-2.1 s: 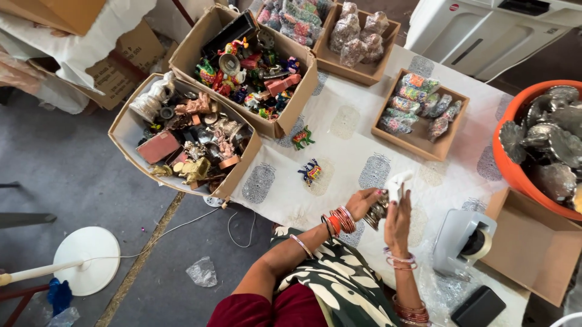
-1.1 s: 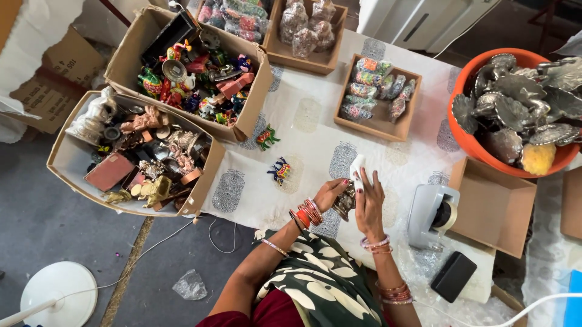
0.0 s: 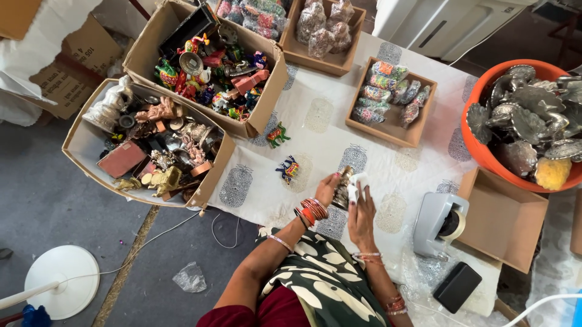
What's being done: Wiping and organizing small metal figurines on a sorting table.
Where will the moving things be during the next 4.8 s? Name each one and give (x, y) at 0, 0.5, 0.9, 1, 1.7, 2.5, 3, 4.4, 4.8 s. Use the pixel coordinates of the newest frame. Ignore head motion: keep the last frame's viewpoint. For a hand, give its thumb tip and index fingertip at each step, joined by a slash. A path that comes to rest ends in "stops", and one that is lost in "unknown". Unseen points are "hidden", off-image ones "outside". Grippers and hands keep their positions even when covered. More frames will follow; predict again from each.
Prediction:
brass Ganesha figurine: (343, 189) (345, 190) (354, 195) (350, 183) (348, 183) (348, 181) stops
white wiping cloth: (356, 186) (355, 198) (366, 184) (360, 191) (349, 189) (358, 174) (363, 184) (363, 189) (362, 190)
left hand: (336, 175)/(340, 174) (338, 177)/(341, 178) (349, 177)/(351, 179) (343, 171)/(347, 172) (337, 172)/(345, 177) (351, 170)/(352, 164) (219, 154)/(215, 143) (212, 177)/(212, 178) (210, 169)/(217, 165)
right hand: (352, 201)/(352, 184) (350, 207)/(353, 193) (363, 196)/(367, 186) (357, 203)/(358, 192) (345, 207)/(349, 191) (347, 193)/(351, 178) (360, 194)/(358, 197) stops

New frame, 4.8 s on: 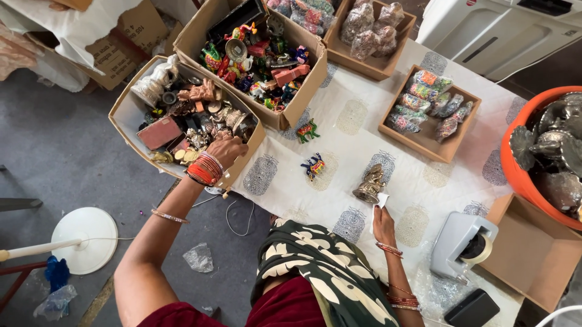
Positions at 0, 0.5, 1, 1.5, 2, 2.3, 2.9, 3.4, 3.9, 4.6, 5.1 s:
brass Ganesha figurine: (370, 184) (370, 184) (370, 184) (370, 184) (370, 184) (370, 184) (369, 177) (361, 189) (374, 170) (376, 171) (376, 178)
white wiping cloth: (382, 200) (382, 200) (380, 199) (380, 200) (380, 201) (379, 202) (386, 222) (375, 188) (386, 177) (390, 176) (394, 176)
left hand: (235, 155)/(242, 152) (236, 188)/(229, 157) (210, 162)/(211, 163) (264, 181)/(263, 179) (259, 203)/(262, 198) (277, 207)/(276, 201) (381, 187)/(365, 173) (362, 177)/(370, 181) (369, 170)/(372, 165) (373, 171)/(375, 164) (374, 173)/(377, 168)
right hand: (377, 206)/(375, 209) (376, 206)/(374, 208) (376, 205)/(374, 208) (376, 206)/(374, 210) (375, 207)/(374, 209) (374, 208)/(373, 209) (398, 221)/(385, 224) (369, 211)/(375, 196) (375, 200)/(382, 183) (372, 202)/(382, 183) (379, 202)/(389, 184)

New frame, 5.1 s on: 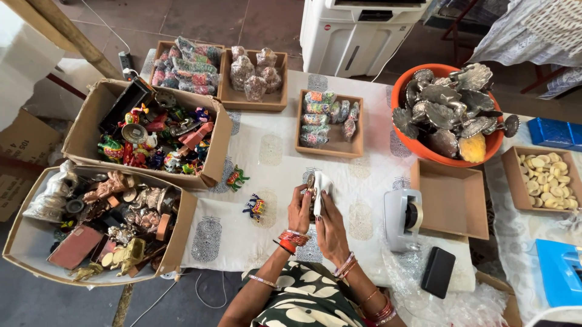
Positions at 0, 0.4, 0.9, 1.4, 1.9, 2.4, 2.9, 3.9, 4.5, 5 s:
brass Ganesha figurine: (311, 196) (316, 209) (319, 205) (322, 206) (327, 209) (325, 216) (325, 217) (315, 221) stops
white wiping cloth: (321, 189) (319, 184) (327, 200) (332, 201) (329, 189) (326, 189) (334, 188) (336, 210) (332, 207) (330, 205)
left hand: (307, 193)/(308, 186) (312, 198)/(314, 190) (315, 202)/(314, 192) (317, 203)/(317, 193) (322, 204)/(322, 197) (320, 205)/(322, 199) (320, 202)/(321, 188) (306, 205)/(322, 206) stops
right hand: (319, 217)/(320, 197) (327, 204)/(328, 185) (331, 203)/(323, 210) (337, 200)/(331, 211) (339, 199)/(330, 203) (337, 201)/(333, 189) (334, 207)/(334, 189) (343, 226)/(336, 207) (341, 230)/(333, 214) (334, 233)/(327, 215)

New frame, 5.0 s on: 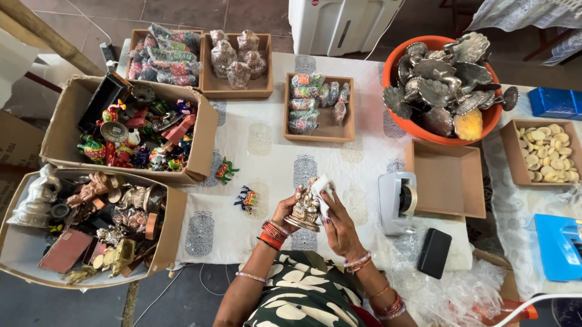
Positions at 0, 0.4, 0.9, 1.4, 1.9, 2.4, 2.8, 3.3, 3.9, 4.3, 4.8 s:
brass Ganesha figurine: (306, 206) (311, 205) (304, 192) (302, 190) (298, 186) (294, 186) (293, 183) (292, 181) (305, 189) stops
white wiping cloth: (322, 191) (326, 182) (323, 188) (322, 194) (310, 197) (302, 199) (302, 195) (303, 194) (323, 189) (315, 191) (319, 188)
left hand: (297, 191)/(313, 193) (305, 190)/(317, 189) (293, 185)/(302, 177) (288, 185)/(289, 175) (289, 185)/(287, 172) (287, 185)/(283, 171) (290, 183)/(279, 171) (296, 186)/(280, 172) (302, 187)/(285, 173) stops
right hand: (328, 218)/(319, 201) (331, 207)/(325, 185) (326, 211)/(322, 190) (327, 201)/(317, 196) (312, 218)/(309, 203) (308, 222)/(304, 208) (310, 215)/(303, 202) (311, 217)/(303, 207) (329, 201)/(325, 190) (321, 207)/(316, 193) (327, 202)/(323, 192)

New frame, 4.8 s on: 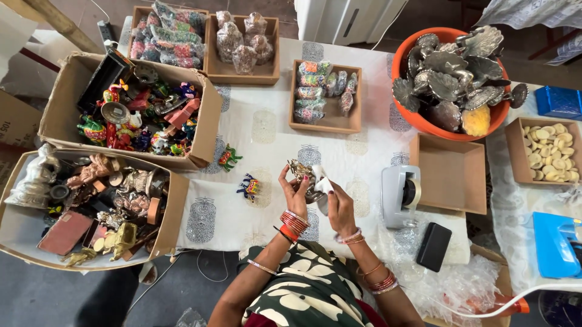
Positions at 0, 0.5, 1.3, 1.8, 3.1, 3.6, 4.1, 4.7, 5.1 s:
brass Ganesha figurine: (305, 180) (301, 181) (300, 185) (302, 187) (292, 184) (292, 184) (295, 184) (289, 183) (295, 189)
white wiping cloth: (321, 180) (319, 177) (313, 174) (314, 177) (313, 187) (314, 183) (315, 178) (310, 191) (312, 177)
left hand: (306, 180)/(286, 168) (304, 179)/(284, 170) (301, 177)/(288, 174) (303, 178)/(289, 176) (298, 177)/(283, 176) (298, 177)/(284, 178) (300, 176)/(289, 177) stops
right hand: (329, 194)/(325, 184) (326, 194)/(323, 181) (319, 199)/(312, 187) (324, 190)/(320, 179) (313, 209)/(311, 194) (314, 202)/(314, 190) (314, 198)/(313, 181) (307, 206)/(305, 191) (312, 200)/(310, 184)

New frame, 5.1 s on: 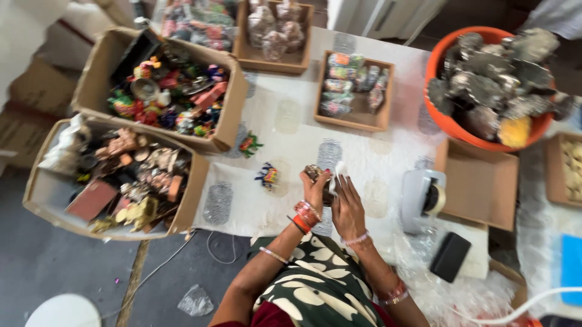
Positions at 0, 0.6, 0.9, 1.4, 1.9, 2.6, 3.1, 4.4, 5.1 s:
brass Ganesha figurine: (319, 181) (320, 172) (332, 181) (336, 182) (332, 182) (329, 180) (326, 182) (326, 185) (329, 186)
white wiping cloth: (340, 173) (335, 181) (348, 180) (351, 184) (347, 181) (338, 180) (337, 184) (336, 189) (346, 189)
left hand: (326, 173)/(314, 172) (332, 169)/(320, 169) (337, 170)/(324, 168) (335, 171)/(328, 167) (332, 172)/(326, 168) (325, 168)/(328, 166) (319, 170)/(326, 172) stops
right hand: (337, 195)/(337, 179) (331, 203)/(332, 184) (349, 187)/(347, 180) (355, 187)/(348, 190) (349, 187)/(343, 194) (336, 196)/(338, 191) (334, 199)/(335, 191) (343, 197)/(341, 191) (349, 199)/(348, 188)

